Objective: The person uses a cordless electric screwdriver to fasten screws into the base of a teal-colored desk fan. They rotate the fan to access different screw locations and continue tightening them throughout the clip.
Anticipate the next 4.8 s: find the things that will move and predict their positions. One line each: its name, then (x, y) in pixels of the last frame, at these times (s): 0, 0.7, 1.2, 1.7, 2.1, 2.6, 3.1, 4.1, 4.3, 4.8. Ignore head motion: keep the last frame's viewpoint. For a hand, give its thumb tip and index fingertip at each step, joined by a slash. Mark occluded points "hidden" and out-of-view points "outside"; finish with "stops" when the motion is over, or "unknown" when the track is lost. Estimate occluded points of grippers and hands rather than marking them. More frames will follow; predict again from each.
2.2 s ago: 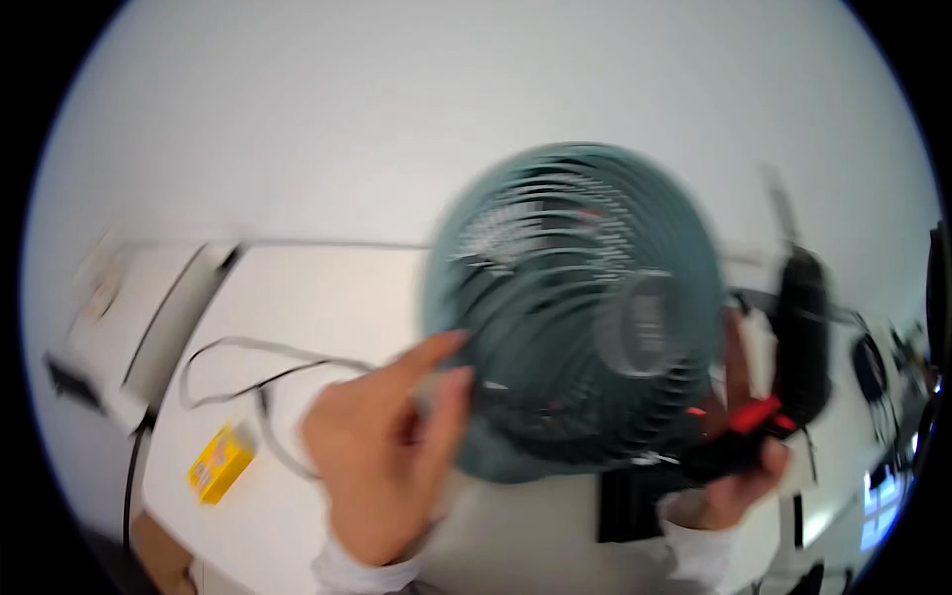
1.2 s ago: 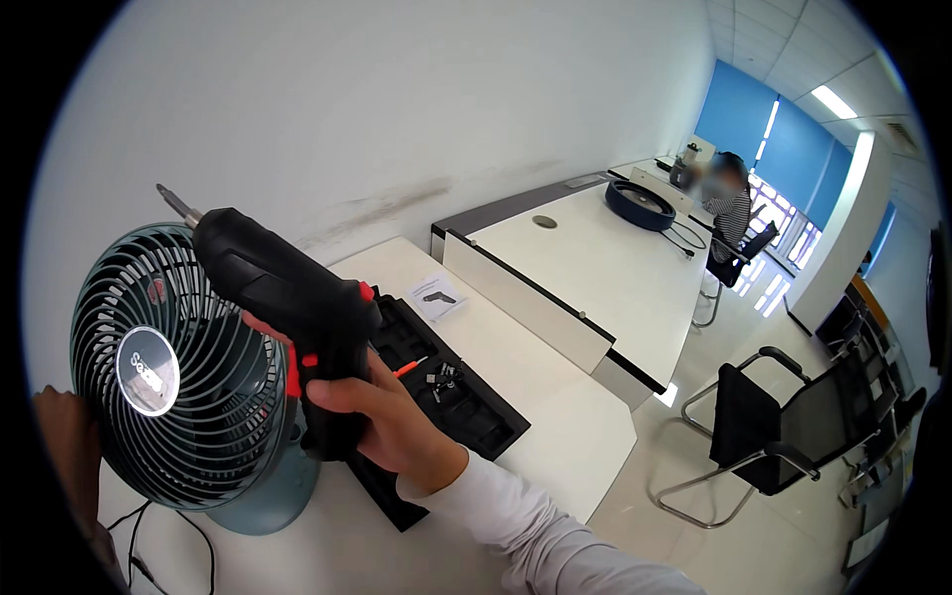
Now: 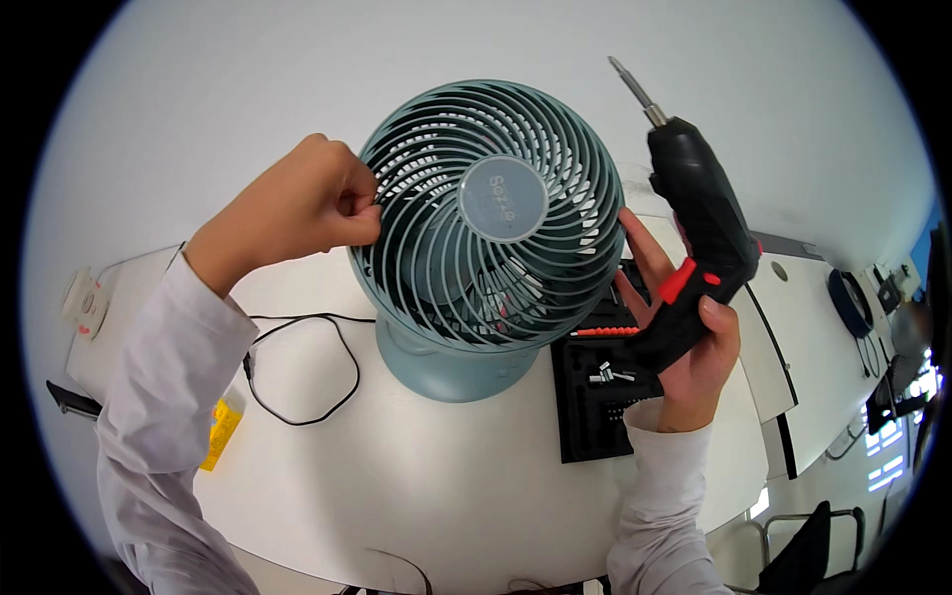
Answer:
black and red cordless screwdriver: (710, 231) (736, 244) (741, 241) (803, 373) (539, 554) (465, 538) (455, 527) (449, 527) (447, 524) (441, 525)
teal desk fan: (483, 235) (479, 240) (472, 249) (471, 257) stops
left hand: (360, 219)/(327, 224) (363, 224)/(335, 235) (344, 229)/(326, 240) (418, 491)/(431, 481) (446, 552)/(460, 501) (417, 536)/(429, 495) (399, 525)/(418, 489) (390, 519)/(411, 483) stops
right hand: (704, 301)/(673, 206) (729, 328)/(699, 205) (752, 323)/(700, 205) (789, 447)/(772, 366) (581, 580)/(542, 528) (576, 528)/(557, 487) (615, 350)/(618, 331) (581, 340)/(572, 335) (584, 334)/(571, 332) (607, 332)/(569, 330)

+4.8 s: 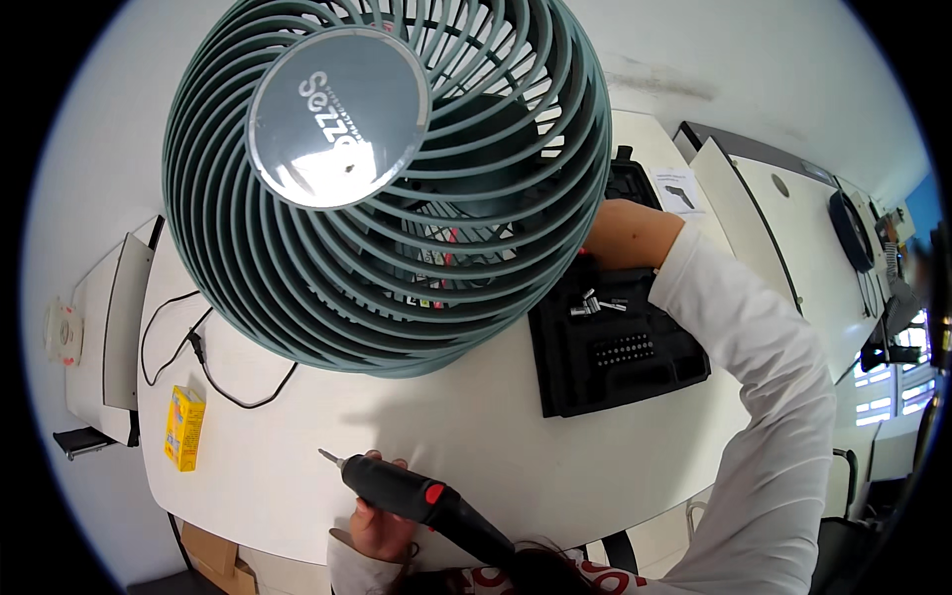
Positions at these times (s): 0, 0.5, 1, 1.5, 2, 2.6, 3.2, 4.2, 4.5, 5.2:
black and red cordless screwdriver: (416, 498) (420, 494) (412, 498) (410, 500) (408, 502) (402, 503) stops
thin dark screwdriver bit: hidden hidden hidden hidden hidden hidden (711, 290) (675, 294) (660, 301) (659, 304)
right hand: (592, 249)/(545, 249) (577, 246)/(542, 248) (585, 244)/(555, 236) (596, 249)/(563, 237) (597, 242)/(560, 227) (667, 313)/(653, 303) (700, 292)/(698, 281) (683, 302)/(682, 289) (675, 312)/(677, 300) (674, 289)/(678, 270)

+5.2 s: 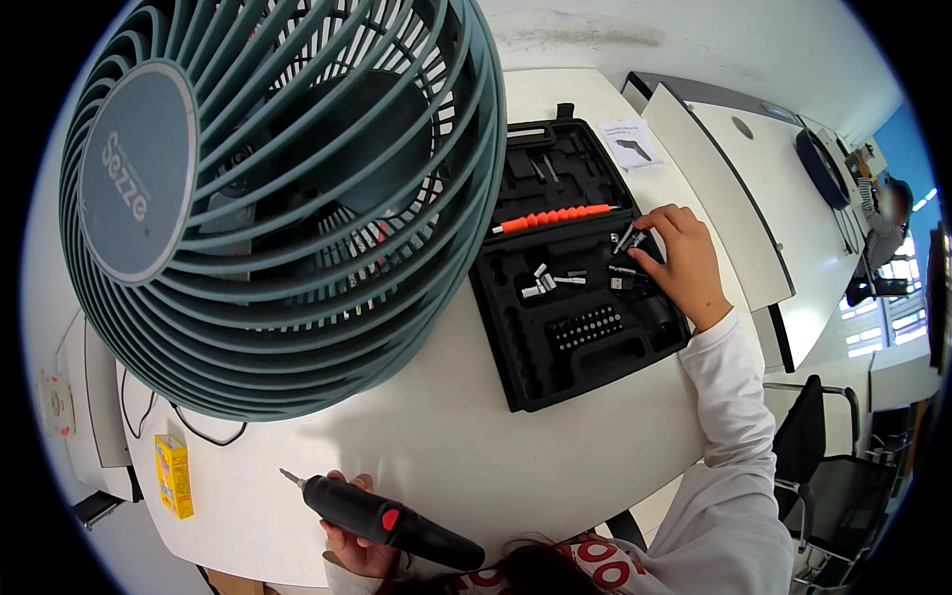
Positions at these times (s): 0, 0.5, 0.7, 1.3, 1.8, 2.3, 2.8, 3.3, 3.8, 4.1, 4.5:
black and red cordless screwdriver: (381, 521) (381, 521) (381, 521) (381, 521) (380, 519) (381, 520) (385, 518) (478, 481) (678, 467) (371, 583) (241, 558)
teal desk fan: (286, 205) (286, 205) (286, 205) (286, 205) (286, 205) (286, 205) (286, 205) (286, 205) (286, 205) (275, 179) (269, 182)
short silver screwdriver bit: (634, 242) (626, 251) (622, 255) (635, 256) (629, 275) (640, 257) (630, 260) hidden hidden hidden hidden
left hand: (320, 519)/(330, 469) (320, 518)/(330, 468) (320, 519)/(330, 469) (322, 521)/(329, 469) (322, 521)/(330, 468) (322, 521)/(330, 470) (325, 518)/(333, 467) (430, 512)/(412, 447) (235, 398)/(99, 249) (242, 373)/(92, 198) (245, 377)/(86, 200)
right hand: (639, 251)/(641, 230) (633, 258)/(630, 248) (630, 262)/(628, 253) (639, 268)/(644, 257) (635, 281)/(637, 268) (652, 262)/(651, 256) (675, 271)/(668, 254) (504, 546)/(476, 502) outside/(807, 334) unknown

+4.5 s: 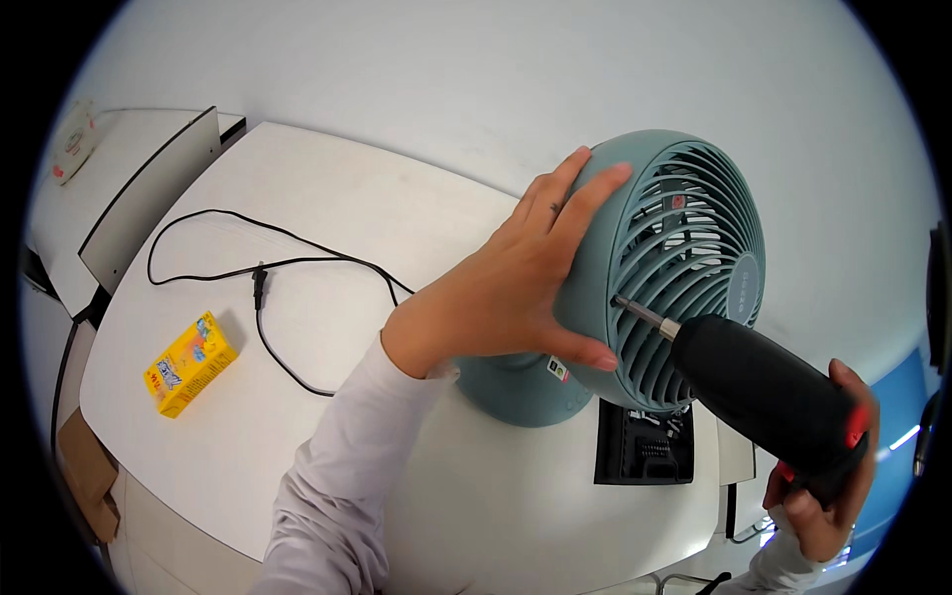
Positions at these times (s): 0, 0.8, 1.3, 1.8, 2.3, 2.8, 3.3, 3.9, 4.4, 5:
black and red cordless screwdriver: (773, 399) (731, 458) (699, 469) (680, 461) (677, 446) (673, 445) (663, 446) (672, 439) (662, 451) (680, 432)
left hand: (602, 371)/(626, 173) (603, 372)/(648, 187) (585, 378)/(651, 217) (566, 382)/(642, 220) (569, 382)/(643, 217) (576, 380)/(642, 223) (582, 386)/(640, 224) (546, 390)/(632, 227) stops
right hand: (788, 491)/(836, 362) (735, 559)/(807, 414) (707, 586)/(740, 439) (746, 568)/(759, 464) (760, 512)/(754, 472) (758, 511)/(743, 471) (756, 515)/(743, 458) (764, 521)/(748, 449) (766, 526)/(742, 464) (768, 516)/(761, 426)

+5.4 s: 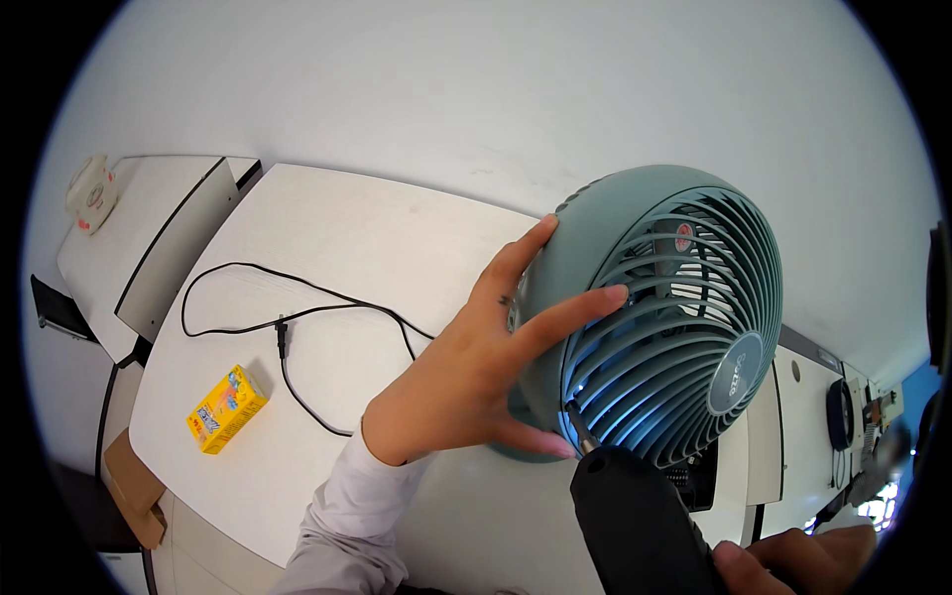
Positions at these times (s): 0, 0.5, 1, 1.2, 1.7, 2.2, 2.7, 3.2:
left hand: (545, 450)/(621, 301) (546, 451)/(625, 299) (548, 455)/(625, 301) (550, 459)/(625, 300) (547, 456)/(624, 300) (565, 448)/(574, 234) stops
right hand: outside/(709, 545) outside/(706, 546) outside/(705, 548) outside/(704, 549) outside/(692, 555) outside/(693, 555) outside/(691, 559) outside/(697, 550)

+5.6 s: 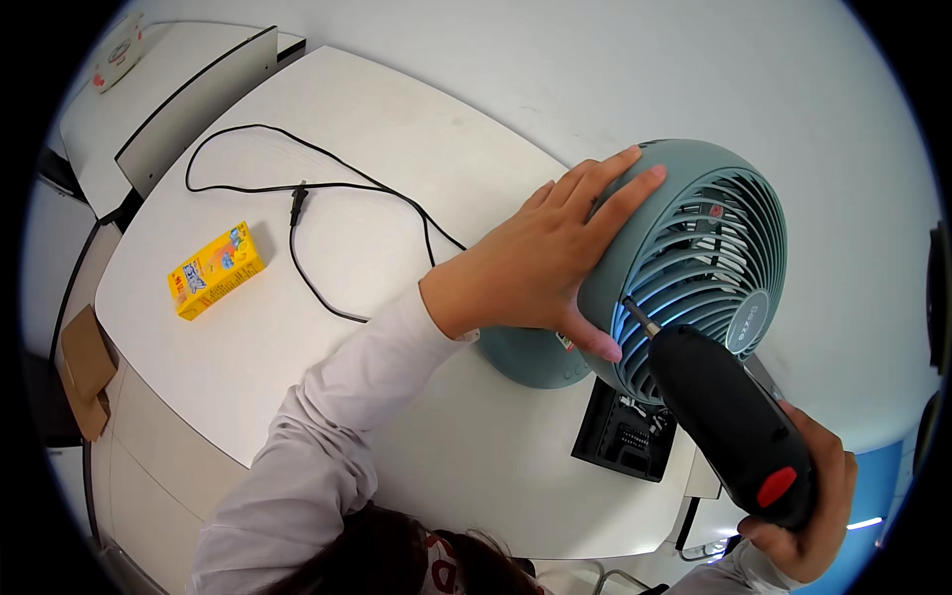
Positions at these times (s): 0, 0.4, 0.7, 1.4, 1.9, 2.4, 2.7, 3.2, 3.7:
right hand: (731, 529)/(796, 413) (729, 532)/(796, 416) (717, 538)/(786, 414) (711, 542)/(783, 417) (708, 545)/(789, 421) (707, 539)/(772, 415) stops

